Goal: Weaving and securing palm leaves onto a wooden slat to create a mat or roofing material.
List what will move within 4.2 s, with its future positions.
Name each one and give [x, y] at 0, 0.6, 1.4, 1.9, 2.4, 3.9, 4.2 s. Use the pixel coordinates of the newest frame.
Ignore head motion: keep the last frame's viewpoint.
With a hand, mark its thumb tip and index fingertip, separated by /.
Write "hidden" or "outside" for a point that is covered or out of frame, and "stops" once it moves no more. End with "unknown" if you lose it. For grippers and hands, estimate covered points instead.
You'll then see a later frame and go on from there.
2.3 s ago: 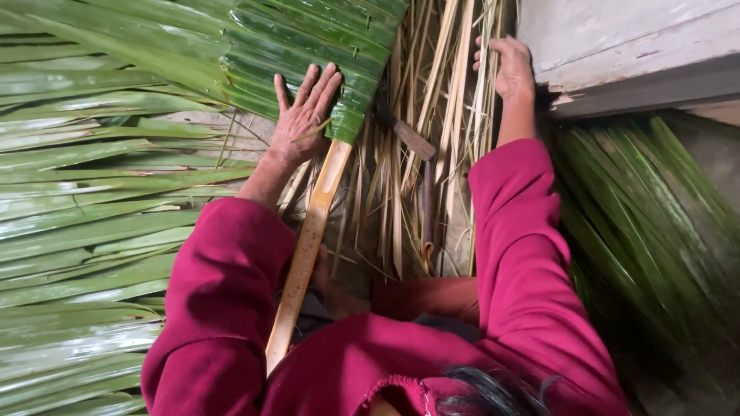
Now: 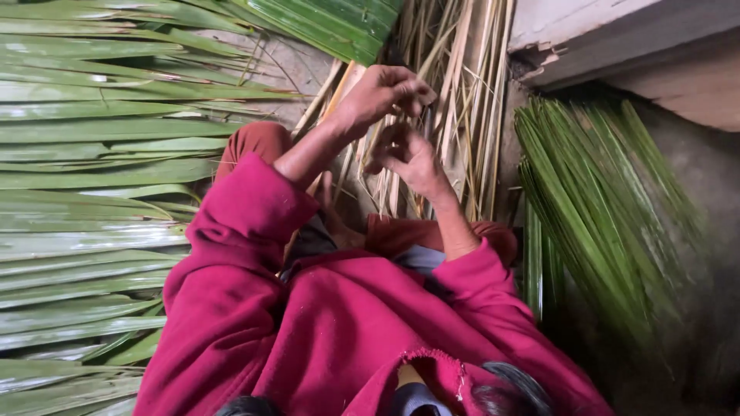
green palm leaf panel on a wooden slat: [341, 23] [341, 23] [333, 22] [328, 21] [327, 19] [347, 3] [346, 6]
long thin binding strip: [399, 116] [232, 67] [377, 19] [374, 5] [371, 9] outside [422, 90]
left hand: [419, 86]/[425, 99] [201, 93]/[210, 91] unknown

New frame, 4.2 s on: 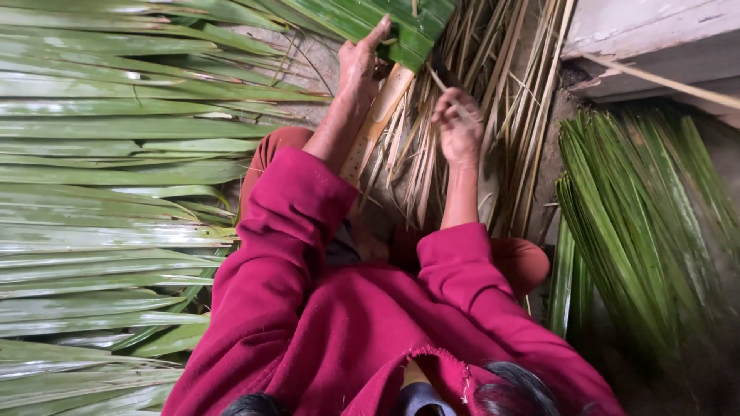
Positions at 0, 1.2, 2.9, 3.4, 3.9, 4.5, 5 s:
green palm leaf panel on a wooden slat: [382, 16] [373, 17] [366, 21] [353, 18] [356, 18] [354, 26] [375, 32]
long thin binding strip: [453, 102] [477, 194] hidden hidden [548, 68] [550, 75] [354, 66]
left hand: [383, 23]/[374, 38] [376, 33]/[370, 43] [373, 41]/[369, 56] [371, 35]/[379, 52] [376, 44]/[381, 55] [373, 38]/[380, 46] [386, 62]/[374, 35]
right hand: [445, 105]/[448, 91] [419, 52]/[404, 42] unknown

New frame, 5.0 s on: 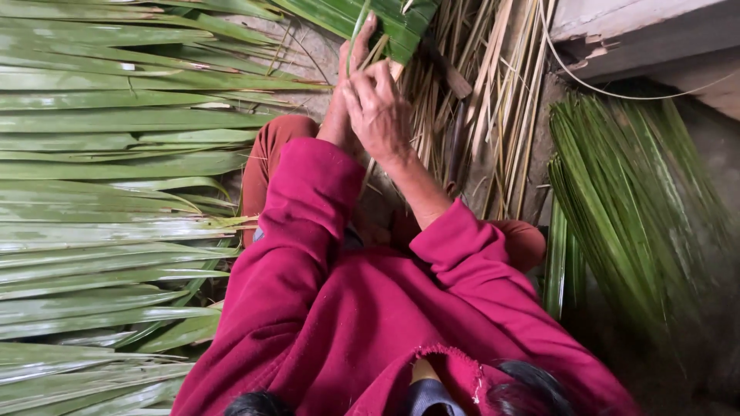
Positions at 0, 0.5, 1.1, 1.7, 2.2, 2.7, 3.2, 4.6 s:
long thin binding strip: [354, 52] [366, 44] [382, 37] [383, 57] [387, 55] [385, 58] [379, 69] [341, 141]
left hand: [387, 48]/[374, 19] [379, 35]/[376, 17] [376, 22]/[381, 39] [380, 47]/[376, 27] [375, 25]/[378, 32] [373, 25]/[377, 39] [370, 25]/[374, 34] [361, 58]/[370, 33]
right hand: [347, 83]/[354, 83] [351, 86]/[359, 78] [375, 59]/[378, 73] [358, 84]/[362, 82] [373, 71]/[371, 72] [373, 77]/[369, 80] [367, 84]/[364, 83] [355, 95]/[358, 83]

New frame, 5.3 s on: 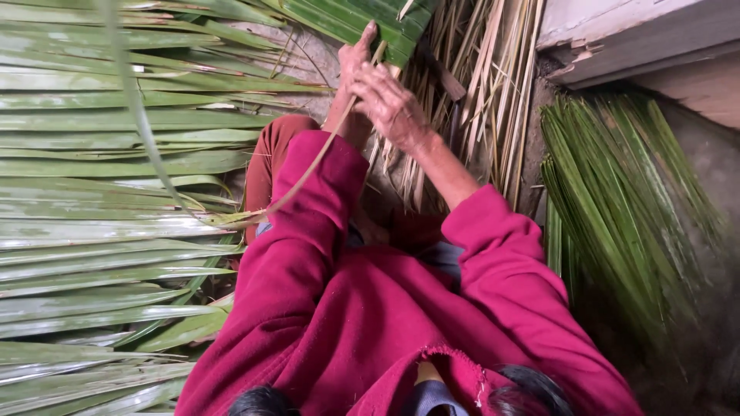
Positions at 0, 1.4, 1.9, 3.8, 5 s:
green palm leaf panel on a wooden slat: [361, 16] [361, 19] [363, 13] [387, 26] [386, 33]
long thin binding strip: [295, 188] [379, 67] [365, 99] [241, 206] [274, 221]
left hand: [371, 25]/[378, 44] [370, 30]/[373, 46] [372, 25]/[376, 42] outside unknown
right hand: [353, 102]/[351, 89] [364, 88]/[366, 90] [369, 86]/[370, 72] [406, 8]/outside [402, 18]/[407, 1]

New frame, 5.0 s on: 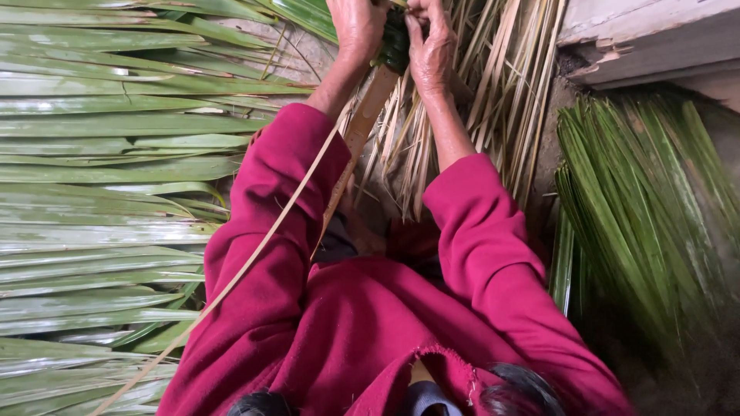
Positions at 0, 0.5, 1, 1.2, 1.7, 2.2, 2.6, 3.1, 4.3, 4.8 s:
green palm leaf panel on a wooden slat: [391, 35] [394, 36] [399, 29] [397, 26] [330, 4] [395, 34] [366, 18] [377, 13] outside outside
long thin binding strip: [275, 225] [273, 226] [274, 222] [296, 225] [308, 244] [285, 228] [281, 230] [421, 25] [262, 188] [280, 198]
right hand: [407, 19]/[412, 2] [412, 30]/outside [412, 23]/[428, 11] [413, 28]/[421, 15] [409, 15]/[404, 3] [414, 16]/[422, 15] [420, 24]/[429, 3] [392, 66]/[400, 61] [407, 54]/[408, 48] [413, 45]/[416, 47]

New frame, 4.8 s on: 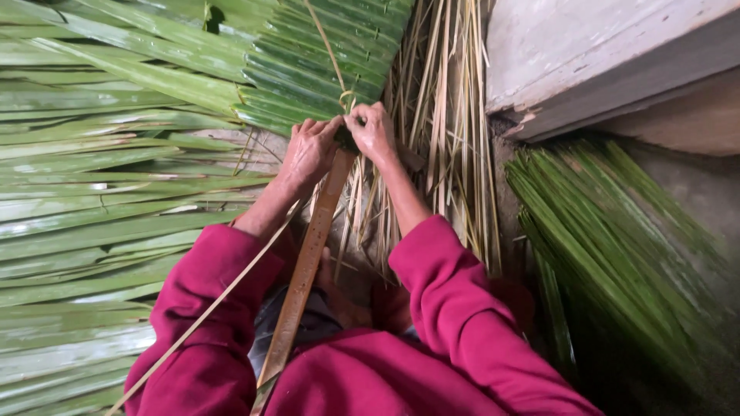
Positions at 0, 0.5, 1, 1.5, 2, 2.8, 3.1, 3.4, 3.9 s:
green palm leaf panel on a wooden slat: [324, 60] [312, 72] [303, 74] [312, 83] [307, 86] stops
long thin binding strip: [249, 266] [238, 286] [230, 300] [220, 301] [230, 291] [213, 284] [213, 282] [217, 294] [214, 300]
left hand: [338, 146]/[341, 119] [347, 159]/[339, 124] [342, 153]/[340, 119] [328, 150]/[343, 117] [322, 146]/[341, 118] [329, 142]/[337, 114] [330, 139]/[340, 116] stops
right hand: [347, 120]/[350, 121] [343, 114]/[355, 112] [350, 126]/[344, 113] [301, 176]/[297, 168] [309, 184]/[296, 180] [288, 218]/[275, 214] [289, 225]/[276, 221] stops

